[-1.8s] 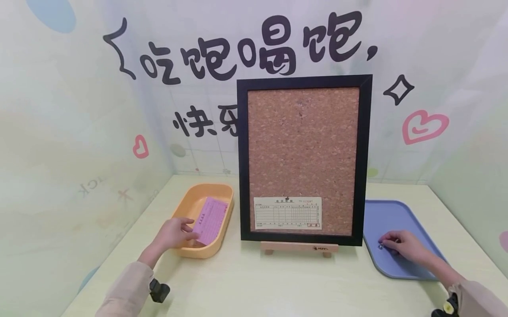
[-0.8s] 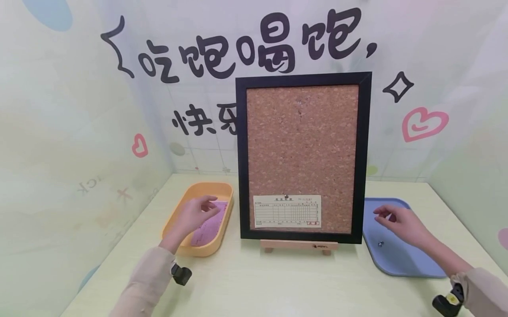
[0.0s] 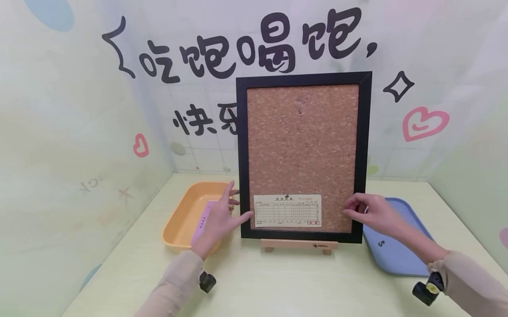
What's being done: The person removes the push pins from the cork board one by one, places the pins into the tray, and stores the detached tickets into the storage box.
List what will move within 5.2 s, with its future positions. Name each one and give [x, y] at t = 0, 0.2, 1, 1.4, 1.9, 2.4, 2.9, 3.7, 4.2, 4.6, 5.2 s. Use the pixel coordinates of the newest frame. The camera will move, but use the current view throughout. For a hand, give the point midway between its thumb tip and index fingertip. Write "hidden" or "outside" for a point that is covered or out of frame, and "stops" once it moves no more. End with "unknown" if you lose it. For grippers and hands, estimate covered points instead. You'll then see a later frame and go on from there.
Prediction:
left hand: [236, 197] [241, 197] [246, 198] stops
right hand: [338, 211] [327, 212] [287, 202] [282, 199] [282, 197] [280, 196] [281, 195] [281, 197] [279, 197] [279, 197] [287, 204]

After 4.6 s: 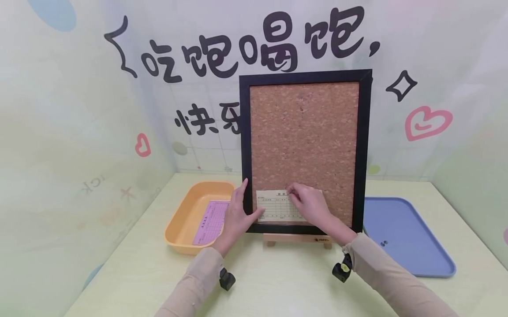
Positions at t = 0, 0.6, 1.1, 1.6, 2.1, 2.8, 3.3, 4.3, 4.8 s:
cream paper ticket: [287, 206] [288, 205] [289, 205] [289, 205] [289, 205] [289, 206] [289, 206] [289, 206] [277, 205]
right hand: [282, 194] [289, 200] [299, 207] [299, 208] [298, 208] [298, 208] [298, 207] [298, 209] [318, 220]

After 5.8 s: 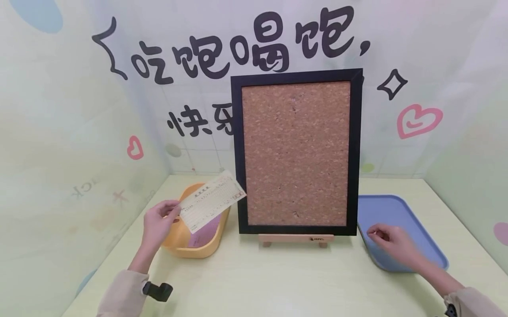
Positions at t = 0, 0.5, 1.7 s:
cream paper ticket: [212, 202] [195, 205] [207, 221]
left hand: [174, 205] [161, 214] [186, 229]

